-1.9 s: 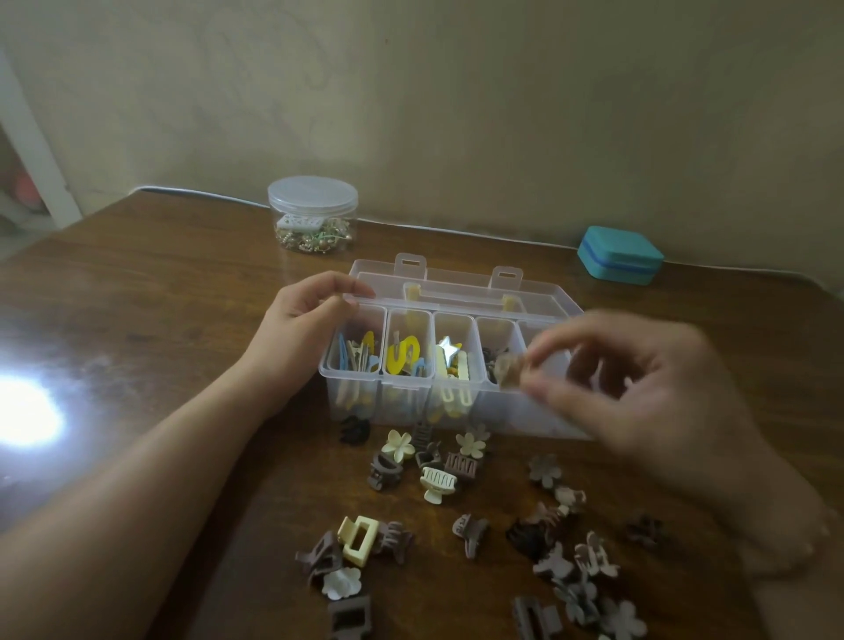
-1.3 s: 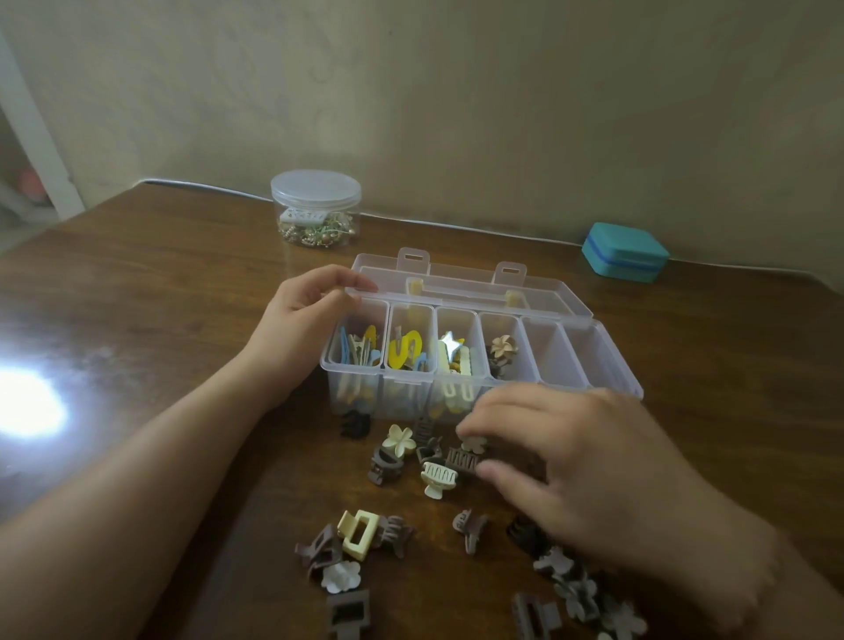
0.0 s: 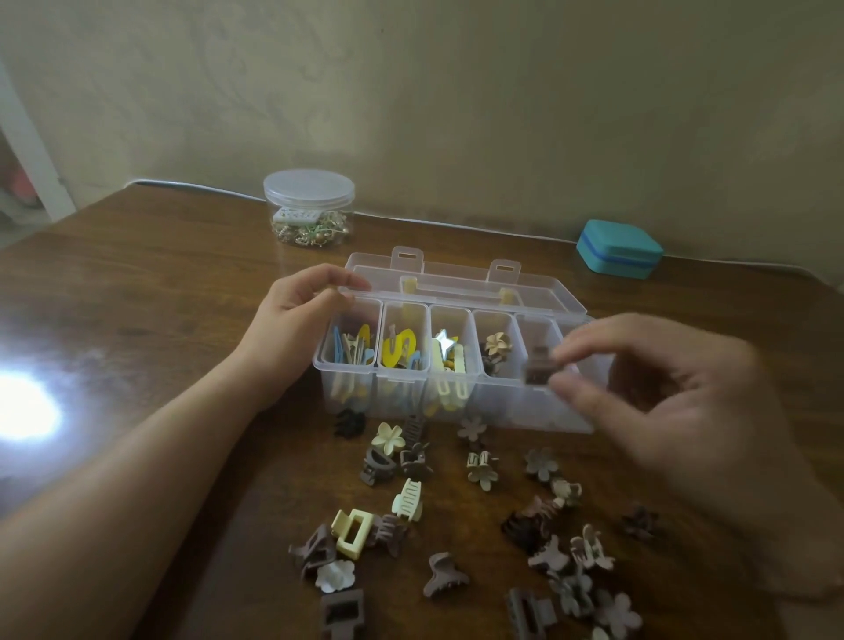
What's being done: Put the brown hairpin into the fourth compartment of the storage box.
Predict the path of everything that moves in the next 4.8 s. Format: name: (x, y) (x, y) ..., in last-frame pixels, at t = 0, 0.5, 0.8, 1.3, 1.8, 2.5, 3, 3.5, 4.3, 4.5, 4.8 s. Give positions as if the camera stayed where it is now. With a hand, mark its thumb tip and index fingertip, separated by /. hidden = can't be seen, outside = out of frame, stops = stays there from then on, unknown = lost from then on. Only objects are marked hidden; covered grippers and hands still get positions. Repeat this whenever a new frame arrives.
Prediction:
beige flower hair clip: (483, 470) (483, 470) (479, 467) (564, 353) hidden hidden hidden hidden hidden hidden hidden
small taupe flower hair clip: (471, 429) (471, 429) (471, 429) (471, 429) (483, 453) hidden hidden hidden hidden hidden hidden
small gray flower hair clip: (541, 463) (541, 463) (541, 463) (541, 463) (541, 463) (541, 463) (539, 473) (550, 370) stops
beige claw hair clip: (566, 492) (566, 492) (566, 492) (566, 492) (566, 492) (566, 492) (566, 492) (566, 492) (551, 338) hidden hidden
right hand: (550, 392)/(543, 365) (474, 478)/(463, 439) (480, 492)/(474, 469) (565, 367)/(566, 348) (484, 479)/(462, 452) (569, 358)/(569, 348) (515, 453)/(498, 433) (564, 373)/(560, 368) (566, 308)/(564, 303) (601, 355)/(596, 351) (616, 537)/(597, 502)

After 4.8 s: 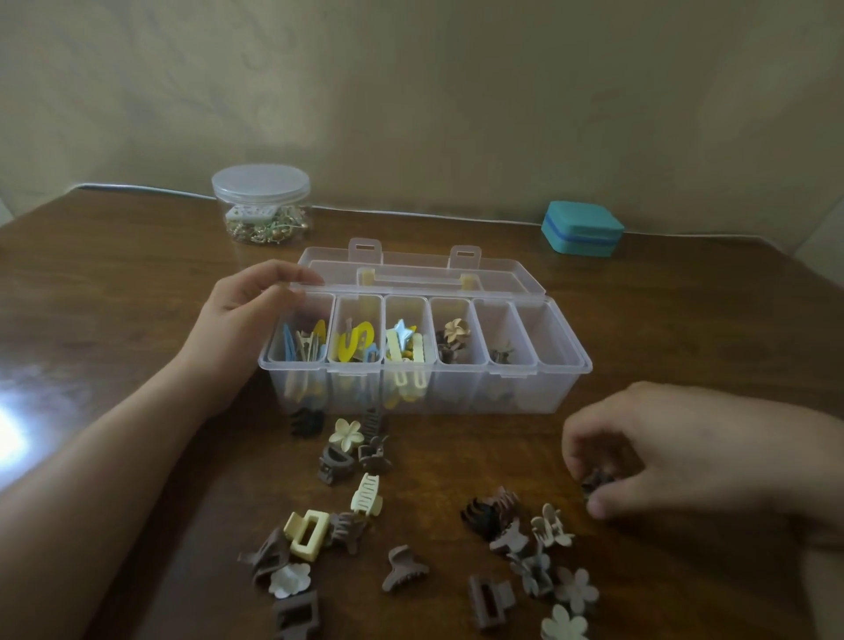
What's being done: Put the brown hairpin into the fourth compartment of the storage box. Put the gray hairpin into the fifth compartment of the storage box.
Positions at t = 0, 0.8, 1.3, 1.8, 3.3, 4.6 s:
dark brown flower hair clip: (597, 483) (489, 345) (489, 345) (489, 345) hidden hidden
reddish brown claw hair clip: (502, 501) (510, 397) (515, 331) hidden hidden hidden
pale beige flower hair clip: (550, 527) (550, 527) (550, 527) hidden (526, 307) (499, 357)
right hand: (575, 513)/(557, 480) (486, 523)/(466, 465) (515, 358)/(509, 337) (462, 497)/(452, 453) (526, 315)/(534, 308) (520, 325)/(513, 298)

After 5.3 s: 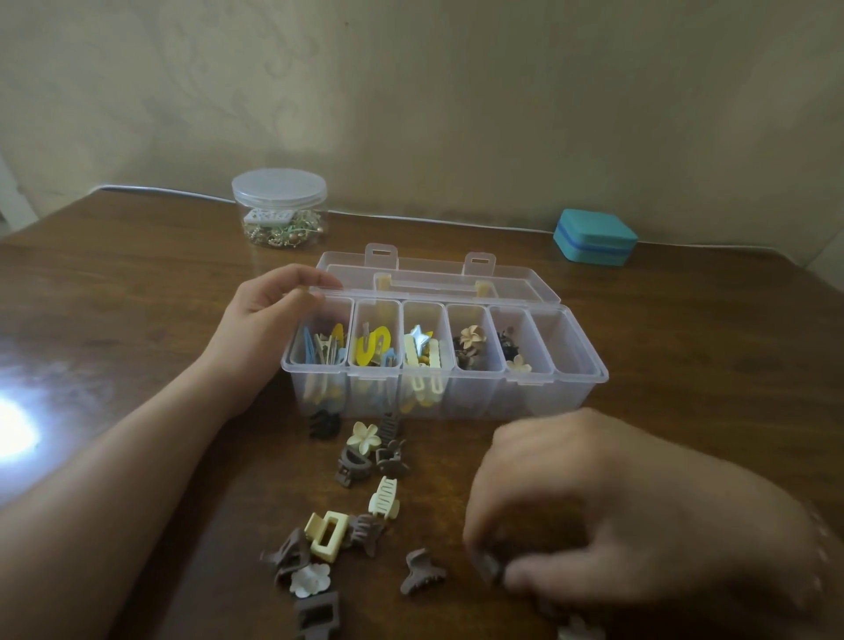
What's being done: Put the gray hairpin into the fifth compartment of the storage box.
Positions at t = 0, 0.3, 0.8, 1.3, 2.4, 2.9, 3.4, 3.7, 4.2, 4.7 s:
clear storage box with hinged lid: (440, 352) (440, 352) (440, 352) (440, 352) (414, 349) (431, 351) (422, 350) (423, 348) (415, 351) (416, 348)
gray rectangular hair clip: (492, 567) (541, 303) (505, 342) hidden hidden hidden hidden hidden hidden hidden
gray arched hair clip: (422, 571) (422, 571) (422, 571) (422, 571) (486, 527) (502, 338) hidden hidden hidden hidden
dark gray flower hair clip: (551, 587) (551, 587) (551, 587) (551, 587) (551, 587) (551, 587) (551, 587) (548, 544) (558, 342) hidden
left hand: (320, 298)/(344, 290) (320, 299)/(344, 289) (319, 298)/(342, 290) (320, 297)/(344, 289) (299, 282)/(301, 270) (321, 306)/(348, 294) (299, 285)/(307, 287) (369, 341)/(372, 286) (341, 367)/(353, 288) (354, 370)/(362, 284)
right hand: (496, 568)/(460, 532) (533, 315)/(541, 303) (430, 583)/(408, 515) (444, 569)/(412, 518) (471, 565)/(452, 542) (531, 347)/(527, 322) unknown

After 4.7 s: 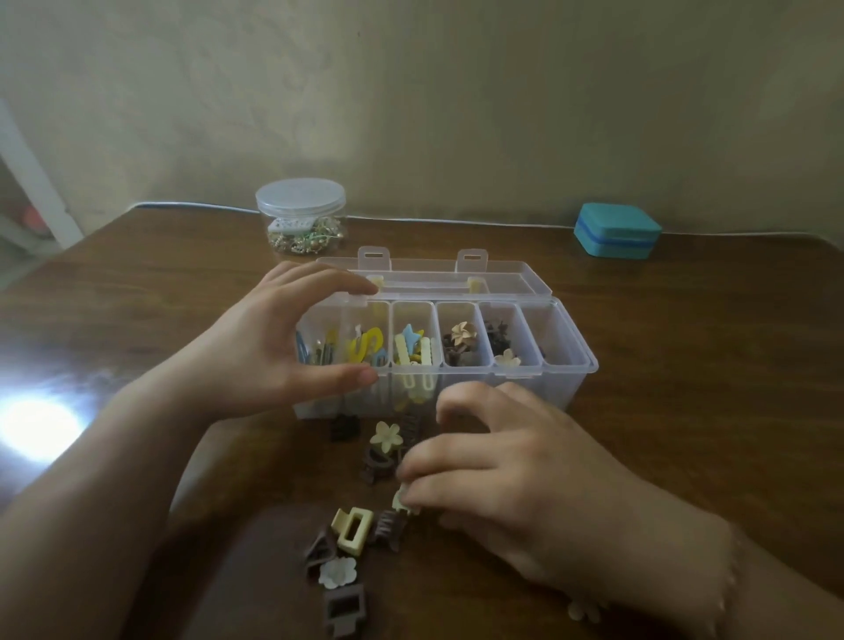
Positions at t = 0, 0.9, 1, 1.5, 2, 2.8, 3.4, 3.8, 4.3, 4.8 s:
small dark gray hair clip: (409, 457) (403, 461) (402, 461) (571, 321) hidden hidden hidden hidden hidden hidden
white flower hair clip: (338, 571) (338, 571) (338, 571) (338, 571) (335, 577) (386, 453) (420, 373) hidden hidden hidden
brown triangular hair clip: (319, 550) (319, 550) (319, 550) (319, 550) (319, 550) (382, 586) (362, 591) (362, 591) (476, 384) hidden
right hand: (437, 520)/(398, 497) (424, 527)/(393, 458) (427, 532)/(398, 470) (566, 334)/(567, 310) (340, 578)/(310, 593) (371, 556)/(370, 557) (411, 383)/(397, 369) (411, 341)/(397, 333) (465, 402)/(452, 373) (435, 487)/(428, 439)

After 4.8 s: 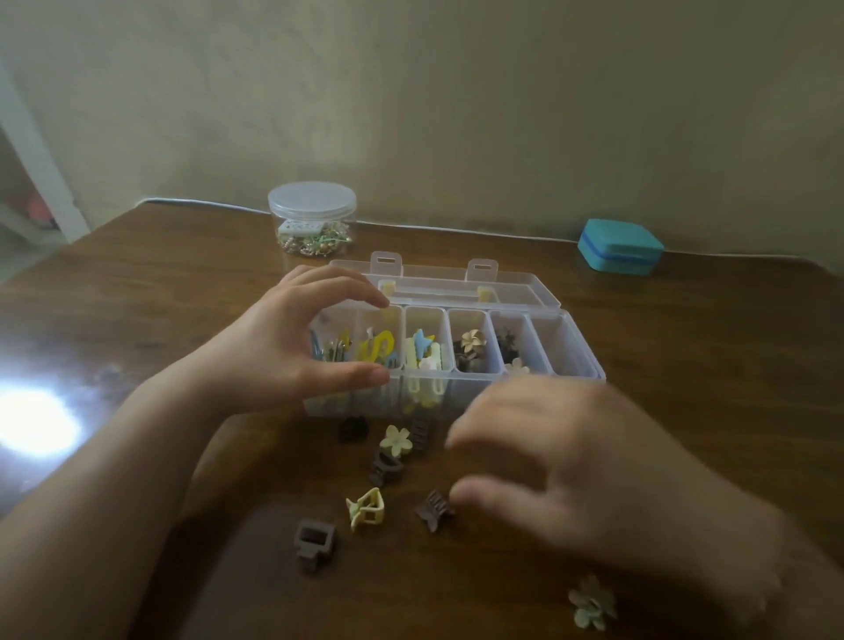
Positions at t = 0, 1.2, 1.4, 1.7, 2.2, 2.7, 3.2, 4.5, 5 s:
gray slotted hair clip: (421, 433) (496, 372) (510, 361) (509, 345) hidden hidden hidden hidden hidden
cream flower hair clip: (397, 441) (397, 441) (397, 441) (397, 441) (397, 441) (537, 343) (553, 364) stops
right hand: (451, 491)/(442, 443) (424, 478)/(383, 425) (512, 377)/(489, 348) (513, 354)/(500, 333) (465, 437)/(437, 420) (523, 365)/(516, 336) (412, 488)/(358, 437) (417, 505)/(386, 474) (579, 297)/(577, 288)

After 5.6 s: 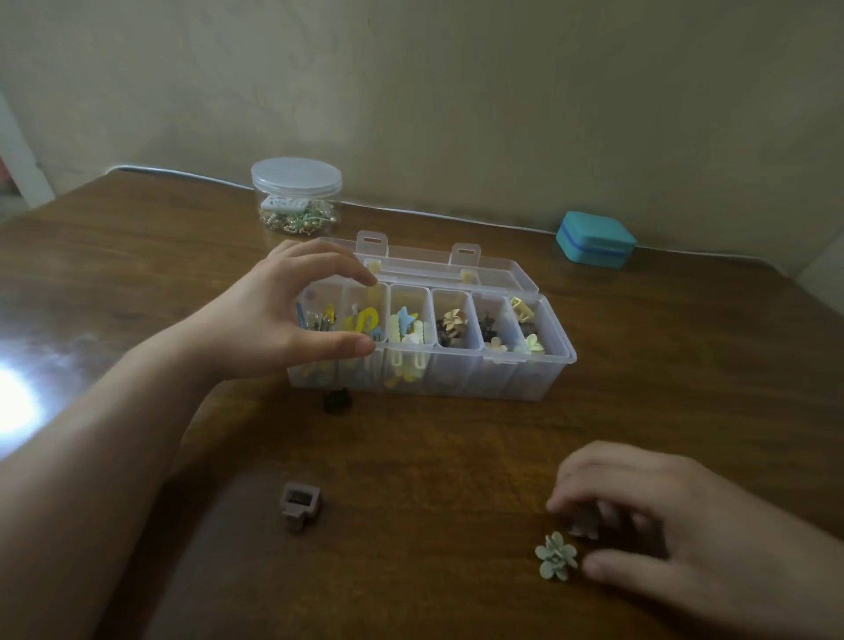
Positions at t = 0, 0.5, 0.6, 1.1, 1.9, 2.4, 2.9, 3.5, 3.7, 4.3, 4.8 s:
large taupe flower hair clip: (583, 523) (538, 317) (525, 325) (525, 325) (525, 325) (525, 325) hidden hidden hidden hidden hidden
pale green flower hair clip: (555, 556) (555, 556) (555, 556) (498, 334) hidden hidden hidden hidden hidden hidden hidden
taupe square hair clip: (299, 504) (299, 504) (299, 504) (299, 504) (299, 504) (299, 504) (464, 307) (462, 319) (461, 323) (459, 335) hidden
left hand: (373, 341)/(379, 282) (371, 342)/(379, 282) (372, 341)/(378, 282) (374, 340)/(382, 281) (355, 291)/(372, 280) (358, 298)/(371, 280) (359, 297)/(372, 279) (359, 300)/(373, 280) (358, 299)/(373, 279) (309, 218)/(317, 225) (316, 211)/(330, 279)
right hand: (573, 571)/(529, 504) (533, 308)/(530, 300) (526, 368)/(516, 349) (486, 343)/(483, 333) (375, 419)/(347, 404) (292, 501)/(282, 435) (444, 312)/(437, 303) (389, 352)/(403, 337) (398, 332)/(403, 332) (503, 251)/(487, 251) (658, 213)/(565, 237)

